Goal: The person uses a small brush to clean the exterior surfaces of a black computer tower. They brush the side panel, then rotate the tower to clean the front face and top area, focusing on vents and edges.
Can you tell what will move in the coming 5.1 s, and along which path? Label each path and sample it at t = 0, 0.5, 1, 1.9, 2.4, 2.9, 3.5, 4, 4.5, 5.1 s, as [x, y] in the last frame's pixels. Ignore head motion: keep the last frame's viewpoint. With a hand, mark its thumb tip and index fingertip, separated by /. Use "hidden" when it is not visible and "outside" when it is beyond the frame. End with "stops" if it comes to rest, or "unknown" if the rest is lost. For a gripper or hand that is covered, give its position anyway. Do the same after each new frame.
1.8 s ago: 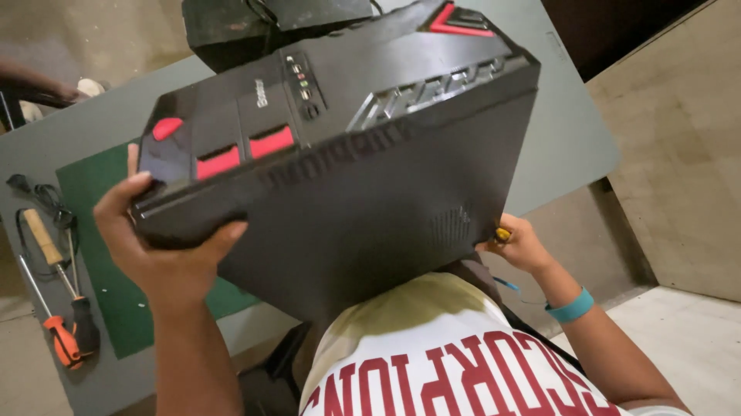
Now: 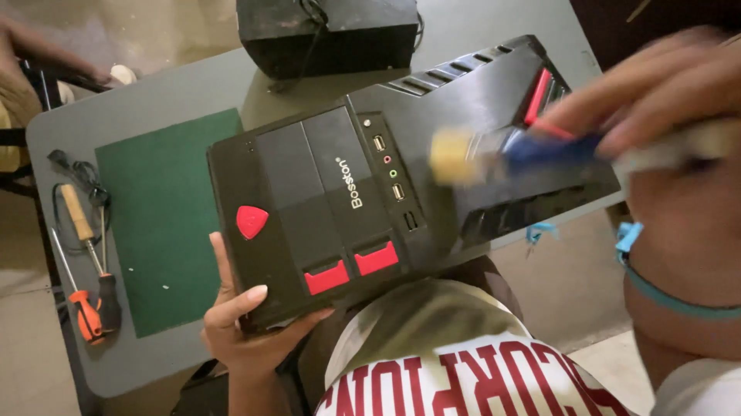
black computer tower with red trim: [405, 185] [397, 184] [397, 187] [402, 194] [406, 189] [408, 192] [490, 191] [457, 237] [387, 197] [372, 189]
blue and yellow paintbrush: [556, 151] [547, 187] [557, 233] [565, 265] [529, 289] [544, 249] [674, 212] [673, 304] [526, 323] [574, 145]
left hand: [322, 309]/[260, 295] [320, 313]/[253, 295] [318, 323]/[250, 303] [257, 115]/[256, 111] [295, 129]/[287, 147] [246, 184]/[285, 190] [294, 258]/[314, 227] [350, 364]/[358, 280] [350, 344]/[346, 294] [306, 284]/[295, 216]
right hand: [692, 143]/[605, 133] [636, 136]/[582, 189] unknown

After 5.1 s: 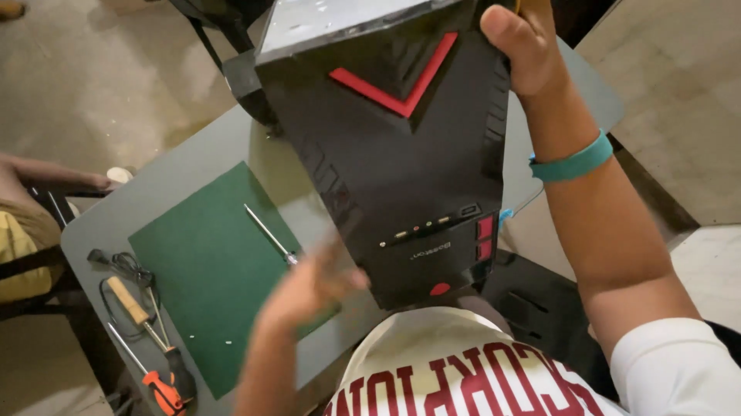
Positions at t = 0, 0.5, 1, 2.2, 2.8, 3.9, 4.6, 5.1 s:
black computer tower with red trim: [405, 160] [395, 144] [398, 140] [398, 134] [402, 128] [395, 136] [400, 129] [399, 128]
blue and yellow paintbrush: [556, 64] outside [574, 84] [589, 39] [563, 93] [562, 73] [471, 161] [529, 154]
left hand: [368, 275]/[335, 225] [270, 24]/[294, 9] [276, 13]/[304, 2] [281, 14]/[311, 3] [285, 10]/[314, 4] [287, 12]/[312, 13] [287, 19]/[315, 7] [278, 11]/[310, 1]

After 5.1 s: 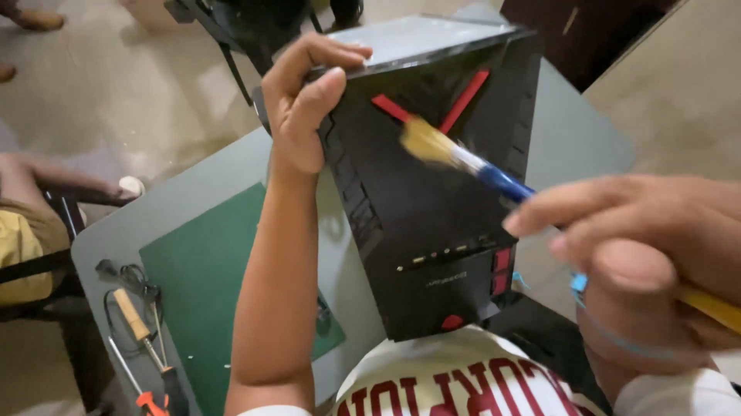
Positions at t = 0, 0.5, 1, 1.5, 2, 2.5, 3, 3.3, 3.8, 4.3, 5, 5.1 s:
blue and yellow paintbrush: [556, 217] [517, 208] [579, 170] [574, 154] [582, 109] [565, 158] [560, 170] [568, 190] [579, 138] [512, 170] [564, 208] [534, 197]
right hand: [608, 274]/[556, 258] [550, 274]/[522, 243] [679, 188]/[597, 185] [650, 149]/[609, 165] [622, 169]/[637, 158] [590, 184]/[558, 169] [576, 200]/[584, 171] [541, 166]/[549, 168] [558, 117]/[606, 164] [482, 172]/[533, 181] [497, 254]/[506, 229] [486, 235]/[492, 218]

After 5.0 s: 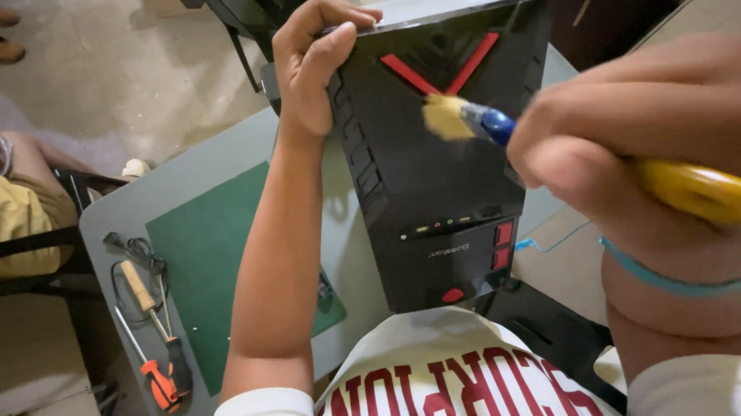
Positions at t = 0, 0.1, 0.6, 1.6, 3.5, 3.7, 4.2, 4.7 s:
blue and yellow paintbrush: [567, 153] [538, 145] [566, 159] [606, 69] [428, 259] [592, 249] [475, 298] [478, 298]
left hand: [344, 32]/[369, 25] [346, 32]/[368, 23] [344, 32]/[367, 25] [343, 29]/[366, 21] [326, 25]/[338, 39] [323, 31]/[340, 37] [315, 35]/[308, 55] [315, 31]/[348, 30]
right hand: [500, 194]/[510, 182] [490, 178]/[496, 173] [560, 186]/[551, 195] [657, 182]/[600, 142] [421, 270]/[428, 285] [607, 276]/[589, 262] [478, 337]/[476, 327] [481, 342]/[477, 312]

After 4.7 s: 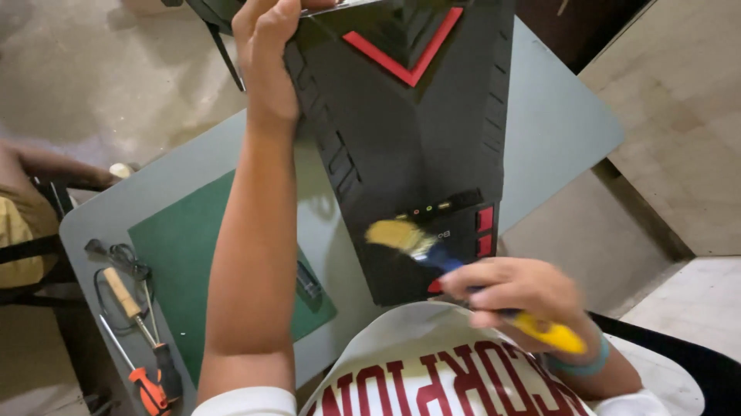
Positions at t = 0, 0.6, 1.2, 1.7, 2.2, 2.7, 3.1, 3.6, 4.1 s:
blue and yellow paintbrush: [469, 283] [513, 277] [593, 286] [587, 302] [588, 292] [596, 273] [602, 273] [575, 284] [450, 291]
left hand: [287, 12]/[323, 12] [282, 4]/[318, 3] [274, 2]/[257, 28] [275, 2]/outside outside outside stops
right hand: [474, 327]/[469, 297] [522, 312]/[517, 292] [619, 283]/[633, 276] [602, 306]/[588, 275] [599, 305]/[622, 301] [620, 279]/[638, 273] [629, 285]/[640, 278] [591, 281]/[591, 274] [454, 337]/[453, 329]

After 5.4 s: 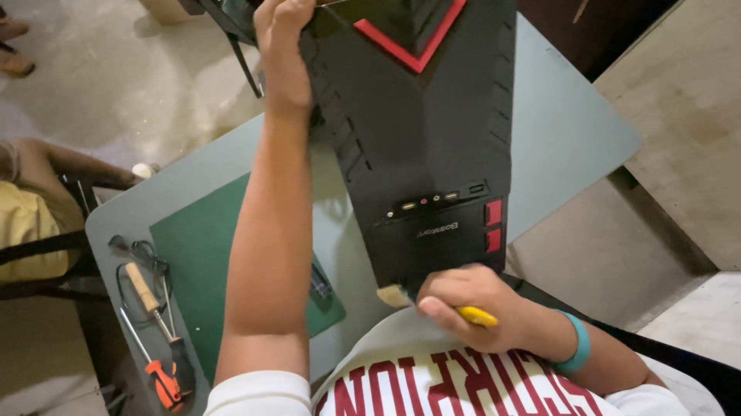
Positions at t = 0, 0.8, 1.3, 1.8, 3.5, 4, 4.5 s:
blue and yellow paintbrush: [438, 304] [436, 277] [470, 305] [623, 205] hidden hidden hidden
right hand: [427, 307]/[423, 318] [451, 329]/[446, 305] [470, 359]/[470, 322] [609, 236]/[617, 234] unknown

